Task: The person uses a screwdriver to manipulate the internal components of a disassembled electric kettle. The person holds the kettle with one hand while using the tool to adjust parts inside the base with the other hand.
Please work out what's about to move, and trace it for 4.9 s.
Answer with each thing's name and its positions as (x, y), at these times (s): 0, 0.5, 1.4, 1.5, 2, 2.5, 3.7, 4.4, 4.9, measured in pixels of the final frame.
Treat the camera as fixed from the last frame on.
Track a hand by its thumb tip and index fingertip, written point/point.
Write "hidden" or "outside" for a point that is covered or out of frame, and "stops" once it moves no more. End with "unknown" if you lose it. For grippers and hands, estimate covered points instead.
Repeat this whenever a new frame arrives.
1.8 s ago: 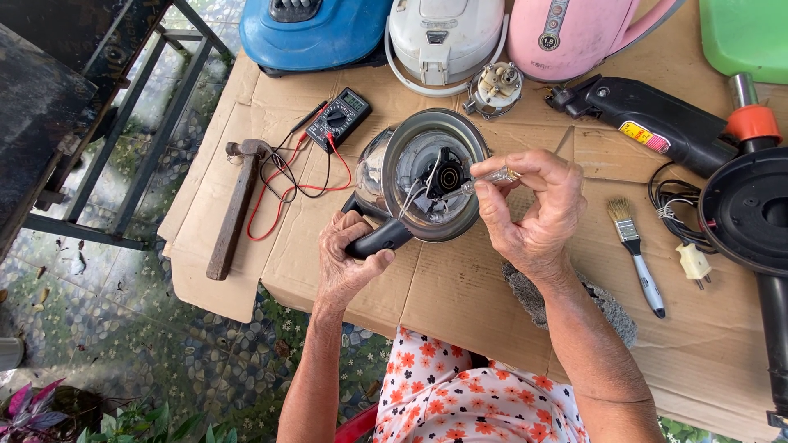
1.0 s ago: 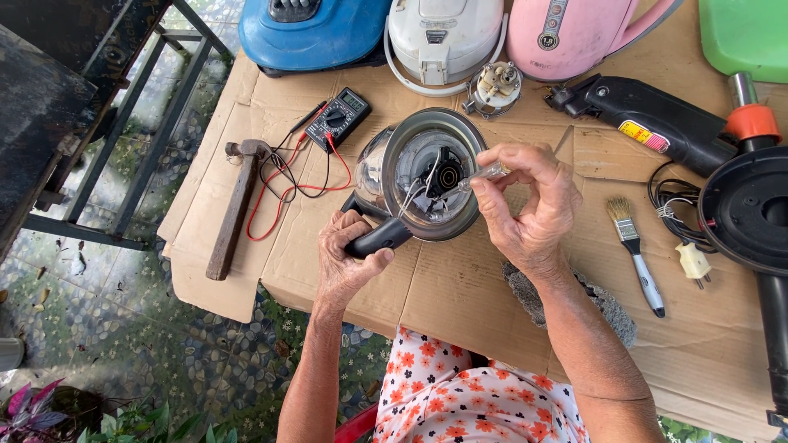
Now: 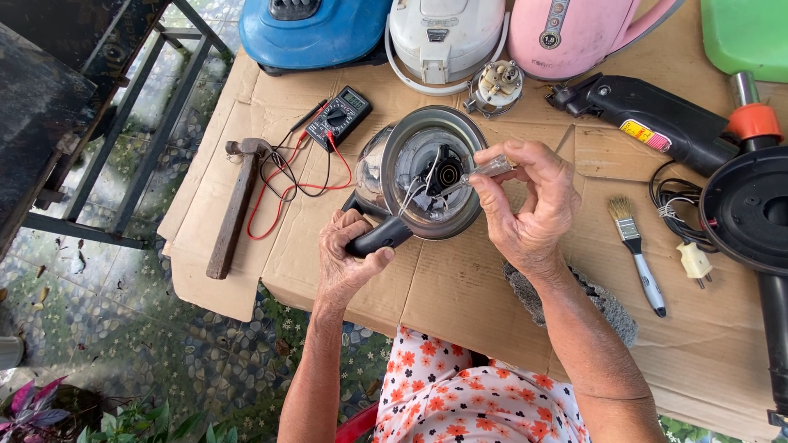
clear-handled tester screwdriver: (478, 174) (477, 172) (478, 171) (479, 171) (478, 170) (481, 165) (489, 162) (490, 164) (502, 160)
right hand: (471, 170)/(508, 145) (472, 170)/(509, 147) (477, 169)/(514, 143) (477, 169)/(514, 143) (469, 171)/(512, 137) (471, 166)/(522, 137) (479, 161)/(546, 139) (481, 160)/(550, 138) (499, 160)/(578, 139)

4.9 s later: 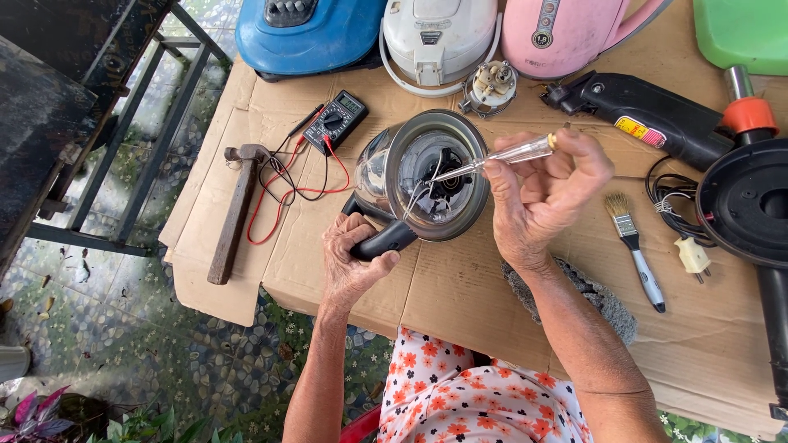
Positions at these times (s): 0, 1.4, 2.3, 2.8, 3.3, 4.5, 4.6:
clear-handled tester screwdriver: (495, 159) (493, 159) (485, 163) (470, 182) (455, 186) (494, 149) (493, 153)
left hand: (397, 254)/(377, 253) (400, 258)/(377, 255) (399, 256)/(377, 253) (402, 258)/(380, 254) (401, 259)/(379, 256) (403, 268)/(381, 263) (410, 275)/(388, 267)
right hand: (492, 159)/(569, 136) (483, 157)/(557, 132) (476, 163)/(540, 138) (455, 184)/(520, 150) (445, 188)/(498, 152) (490, 152)/(544, 126) (485, 154)/(544, 127)

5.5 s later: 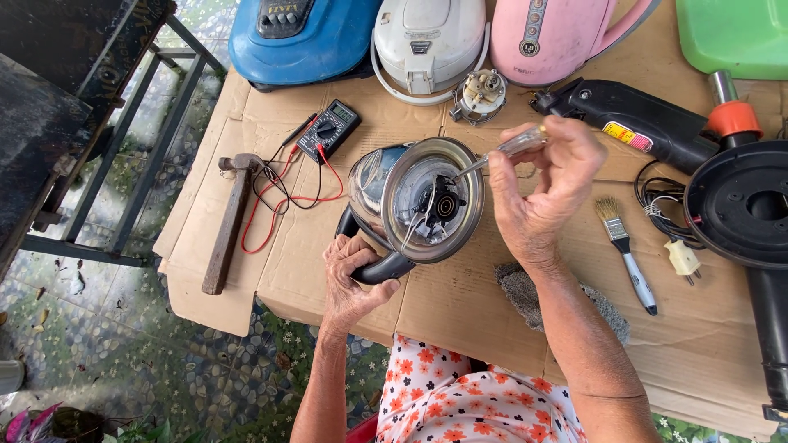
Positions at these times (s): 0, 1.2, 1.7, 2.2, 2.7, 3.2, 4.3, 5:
stainless steel electric kettle with black handle: (416, 199) (419, 205) (417, 209) (416, 208) (414, 208) (412, 204) (407, 191) (404, 183)
clear-handled tester screwdriver: (499, 153) (506, 155) (498, 159) (487, 160) (472, 178) (460, 190) (449, 183) (470, 180)
left hand: (403, 285)/(382, 275) (409, 291)/(388, 280) (414, 295)/(391, 281) (415, 294)/(393, 282) (417, 293)/(394, 281) (419, 288)/(394, 279) (403, 275)/(382, 270) (401, 267)/(381, 267)
right hand: (492, 150)/(552, 127) (499, 152)/(570, 123) (491, 154)/(549, 127) (475, 161)/(520, 128) (463, 174)/(494, 139) (454, 188)/(480, 152) (443, 182)/(471, 153) (463, 181)/(504, 151)

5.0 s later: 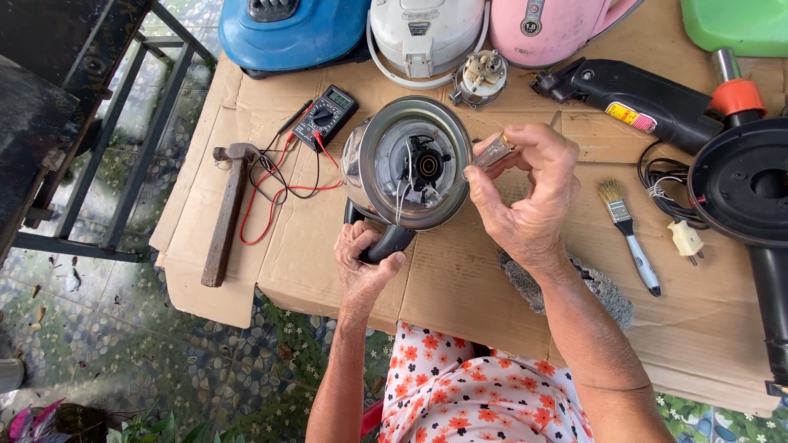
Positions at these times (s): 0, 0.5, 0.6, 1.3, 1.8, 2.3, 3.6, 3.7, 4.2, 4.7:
stainless steel electric kettle with black handle: (406, 169) (408, 165) (408, 165) (409, 158) (409, 157) (406, 165) (412, 189) (412, 190) (414, 196) (415, 197)
clear-handled tester screwdriver: (478, 162) (475, 164) (473, 164) (469, 168) (464, 167) (482, 154) (504, 131) (501, 133) (504, 139) (500, 143)
left hand: (404, 254)/(384, 255) (410, 252)/(387, 254) (410, 251)/(388, 255) (417, 246)/(395, 251) (416, 245)/(396, 249) (414, 255)/(394, 258) (428, 277)/(405, 270) (427, 277)/(405, 271) (439, 281)/(414, 272) (440, 282)/(414, 273)
right hand: (469, 164)/(513, 131) (468, 162)/(510, 132) (465, 160)/(503, 132) (458, 167)/(493, 141) (454, 164)/(487, 137) (475, 149)/(523, 118) (501, 124)/(563, 94) (499, 126)/(560, 95) (498, 135)/(567, 101) (493, 140)/(553, 106)

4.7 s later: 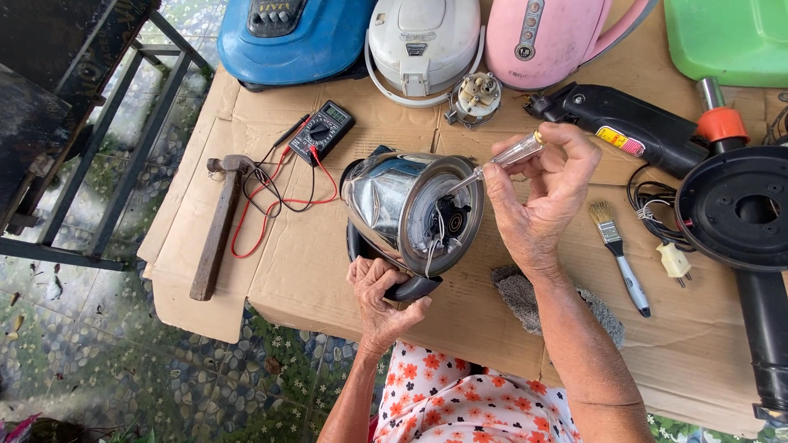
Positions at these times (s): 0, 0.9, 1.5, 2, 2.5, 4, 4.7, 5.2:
clear-handled tester screwdriver: (495, 164) (485, 176) (502, 189) (461, 204) (465, 207) (453, 226) (472, 227) (477, 230)
right hand: (488, 161)/(547, 130) (476, 173)/(518, 143) (486, 184)/(551, 145) (452, 203)/(465, 175) (452, 207)/(455, 190) (446, 230)/(458, 197) (469, 221)/(509, 185) (479, 225)/(528, 198)

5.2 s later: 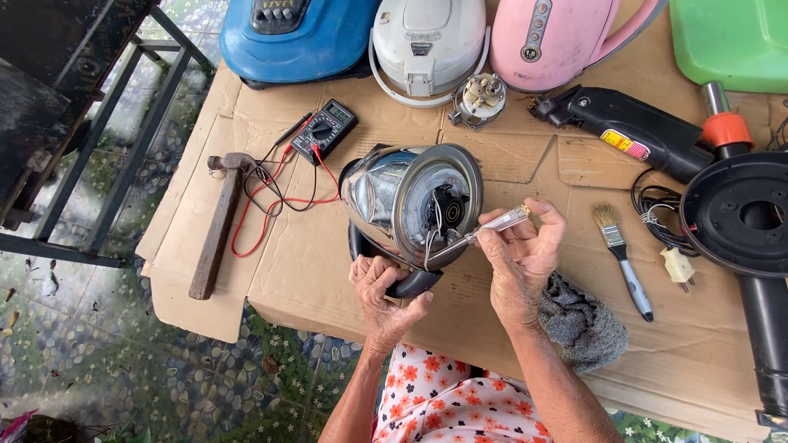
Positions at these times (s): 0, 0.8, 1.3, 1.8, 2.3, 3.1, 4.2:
clear-handled tester screwdriver: (480, 233) (476, 237) (480, 241) (509, 235) (509, 238) (511, 222) (497, 244)
right hand: (482, 228)/(531, 202) (479, 233)/(519, 206) (483, 238)/(524, 207) (517, 234)/(570, 215) (511, 236)/(564, 223) (513, 220)/(567, 208) (498, 250)/(535, 259)

